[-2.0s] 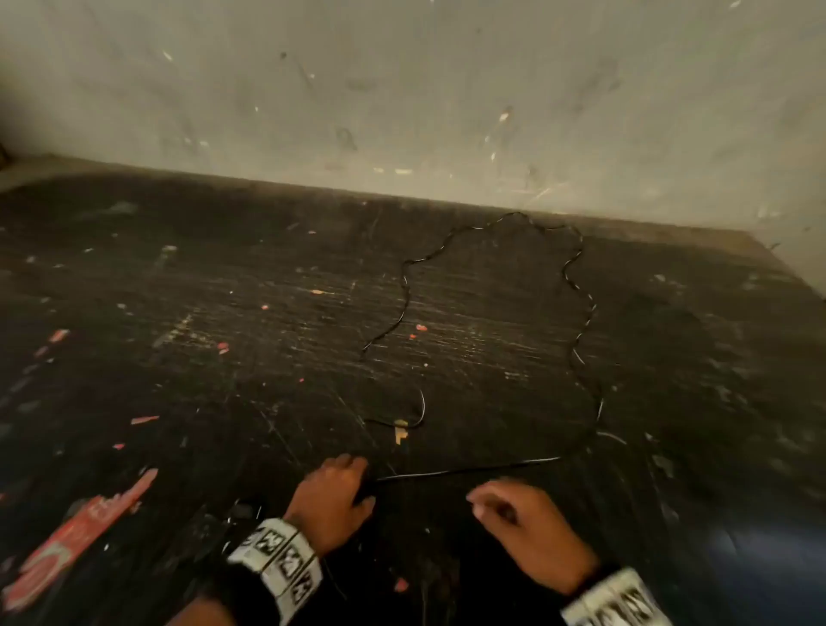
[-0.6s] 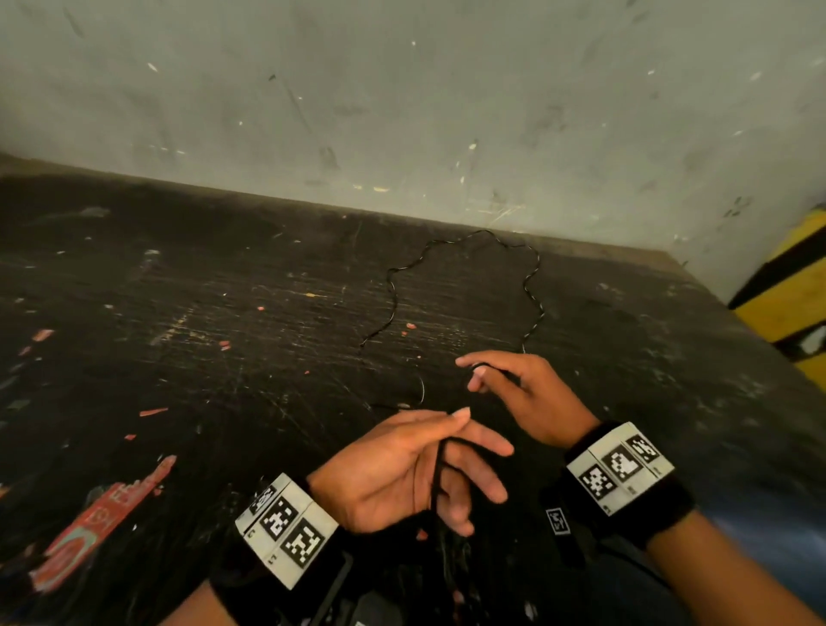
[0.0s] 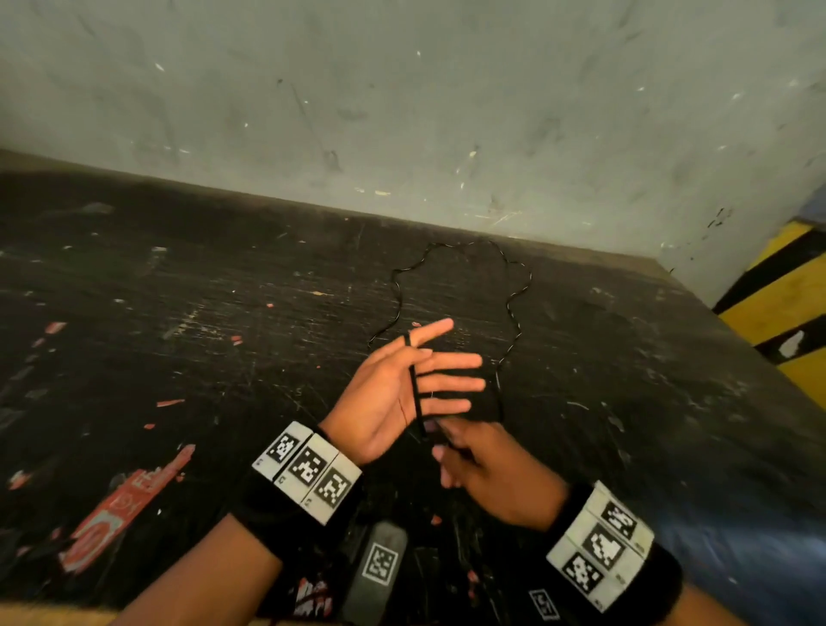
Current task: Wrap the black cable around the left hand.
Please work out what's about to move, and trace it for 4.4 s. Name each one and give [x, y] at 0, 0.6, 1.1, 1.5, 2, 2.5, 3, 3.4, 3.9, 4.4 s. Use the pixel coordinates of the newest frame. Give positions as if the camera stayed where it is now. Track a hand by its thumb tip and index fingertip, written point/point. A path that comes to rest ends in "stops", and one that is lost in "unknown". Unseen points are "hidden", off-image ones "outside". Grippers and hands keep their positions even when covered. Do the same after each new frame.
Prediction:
black cable: [419, 394] [453, 407] [440, 393] [412, 360] [458, 406] [430, 336] [455, 396] [439, 371] [419, 335] [446, 390]
left hand: [432, 349]/[458, 323] [455, 372]/[478, 363] [467, 331]/[515, 318] [439, 289]/[442, 265] [476, 344]/[532, 350] [448, 257]/[456, 241] [486, 340]/[513, 332] [464, 294]/[527, 286] [437, 270]/[451, 251] [465, 314]/[533, 324]
right hand: [432, 446]/[427, 465] [465, 414]/[479, 431] [471, 319]/[494, 354] [415, 430]/[414, 439] [513, 307]/[518, 309] [422, 413]/[427, 433] [516, 304]/[519, 309] [479, 316]/[479, 335] [424, 404]/[442, 416] [488, 283]/[524, 291]

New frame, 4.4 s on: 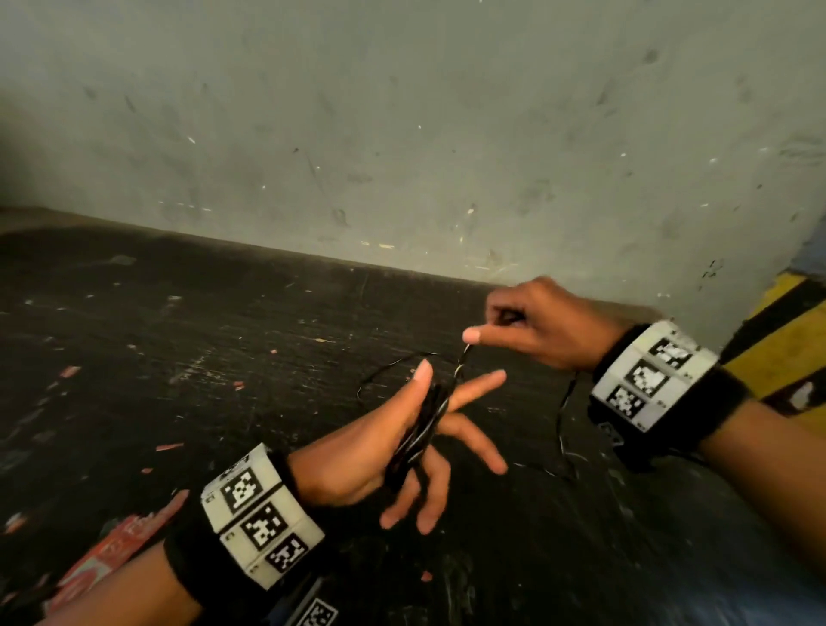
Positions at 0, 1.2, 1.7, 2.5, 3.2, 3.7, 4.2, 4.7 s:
black cable: [421, 432] [412, 395] [416, 386] [411, 333] [401, 345] [458, 411] [489, 392] [510, 282]
left hand: [431, 362]/[501, 371] [407, 310]/[480, 322] [434, 325]/[471, 338] [372, 244]/[463, 260] [360, 270]/[396, 286] [479, 348]/[502, 405] [512, 323]/[541, 339] [504, 209]/[516, 233]
right hand: [460, 334]/[496, 341] [452, 380]/[454, 414] [421, 421]/[447, 441] [417, 400]/[414, 410] [426, 480]/[444, 479] [479, 396]/[490, 395] [543, 314]/[555, 327] [510, 331]/[503, 333]

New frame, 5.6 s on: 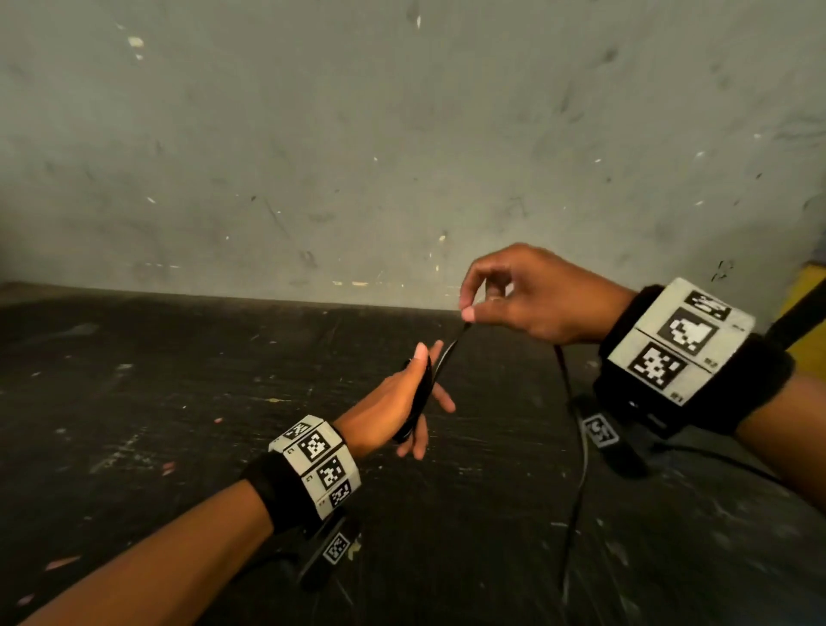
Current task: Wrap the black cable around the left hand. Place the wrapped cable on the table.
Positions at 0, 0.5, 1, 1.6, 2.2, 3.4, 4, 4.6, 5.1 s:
black cable: [418, 400] [420, 371] [406, 354] [406, 394] [405, 370] [414, 400] [382, 340] [363, 371] [330, 390]
left hand: [430, 347]/[460, 363] [403, 290]/[483, 312] [395, 286]/[419, 293] [405, 328]/[447, 340] [390, 294]/[472, 325] [421, 330]/[486, 349] [369, 279]/[433, 280] [328, 324]/[364, 367] [290, 352]/[315, 401]
right hand: [459, 316]/[461, 313] [463, 344]/[459, 353] [403, 401]/[414, 417] [421, 398]/[433, 411] [444, 356]/[425, 365] [456, 328]/[447, 335] [431, 345]/[395, 367] [395, 344]/[354, 364] [361, 356]/[350, 396]

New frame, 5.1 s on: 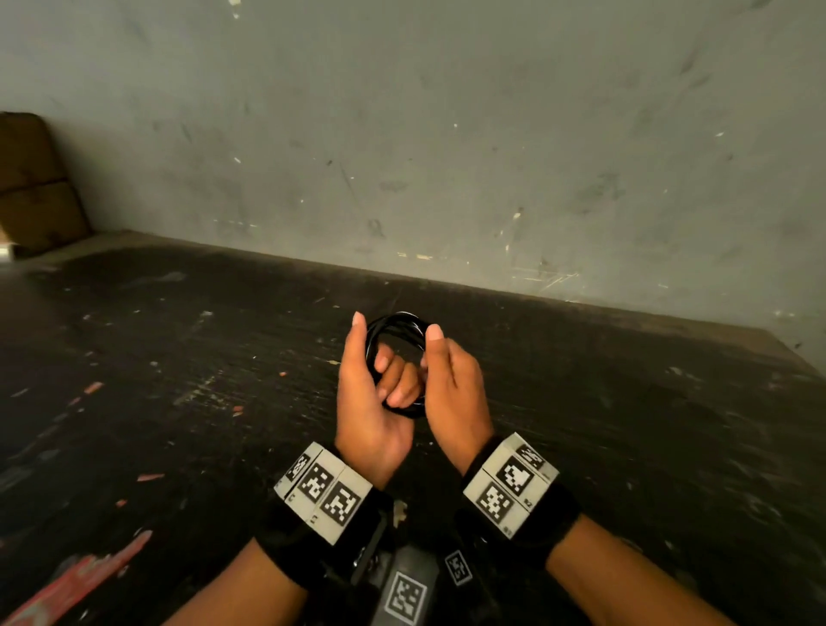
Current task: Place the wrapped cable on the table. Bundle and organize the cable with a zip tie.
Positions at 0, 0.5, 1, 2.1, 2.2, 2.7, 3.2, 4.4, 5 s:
black cable: [398, 361] [370, 435] [240, 540] [104, 620] [127, 613] [265, 591] [377, 579] [411, 566] [451, 581]
black cable tie: hidden hidden hidden [185, 539] [184, 537] [301, 525] [412, 502] [422, 498] [466, 501]
left hand: [362, 318]/[383, 370] [366, 358]/[380, 401] [238, 465]/[235, 509] [159, 550]/[145, 563] [180, 541]/[167, 559] [299, 529]/[289, 556] [376, 506]/[382, 534] [419, 472]/[420, 516] [452, 485]/[459, 530]
right hand: [431, 330]/[417, 370] [370, 394]/[385, 413] [234, 511]/[257, 508] [187, 543]/[187, 551] [186, 540]/[184, 545] [298, 542]/[298, 544] [409, 520]/[396, 499] [433, 532]/[421, 537] [458, 526]/[457, 520]

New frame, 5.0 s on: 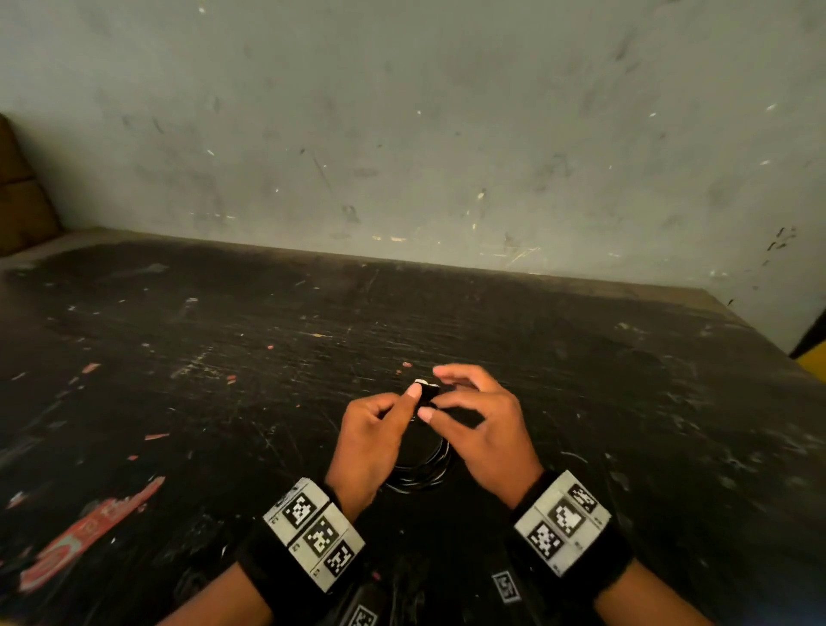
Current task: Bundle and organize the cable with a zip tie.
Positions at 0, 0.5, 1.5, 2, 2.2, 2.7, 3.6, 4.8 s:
black cable: [418, 449] [390, 459] [117, 534] [130, 566] [159, 541] [223, 509] [354, 440] [358, 466]
black cable tie: [427, 394] [404, 405] hidden hidden hidden hidden hidden hidden
black cable tie: hidden hidden [230, 542] [190, 500] [199, 495] [258, 446] [376, 417] [366, 429]
left hand: [417, 384]/[424, 420] [392, 396]/[387, 438] [95, 486]/[103, 493] [176, 480]/[156, 509] [199, 484]/[169, 508] [245, 452]/[229, 473] [355, 375]/[357, 392] [357, 415]/[366, 427]
right hand: [422, 409]/[420, 404] [398, 416]/[421, 405] [218, 557]/[217, 540] [191, 503]/[181, 502] [202, 500]/[195, 501] [261, 451]/[265, 437] [366, 424]/[364, 422] [372, 453]/[355, 440]

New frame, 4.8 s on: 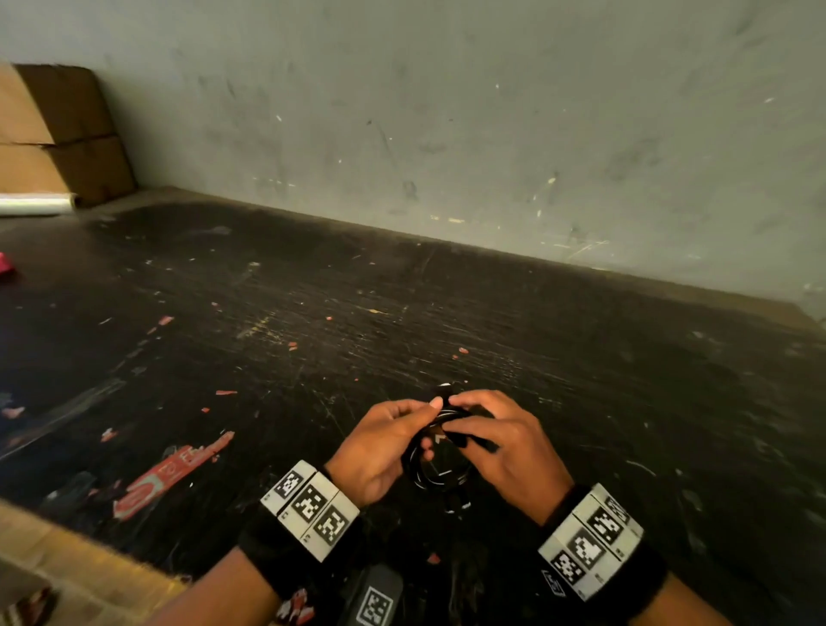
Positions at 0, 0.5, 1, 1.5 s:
black cable: [440, 452] [455, 454] [456, 462] [453, 480]
black cable tie: [450, 416] [464, 407] [472, 415] hidden
left hand: [442, 400]/[450, 414] [464, 408]/[472, 419] [469, 410]/[460, 444] [417, 488]/[416, 470]
right hand: [456, 441]/[440, 426] [469, 436]/[459, 426] [472, 421]/[477, 392] [491, 480]/[493, 470]

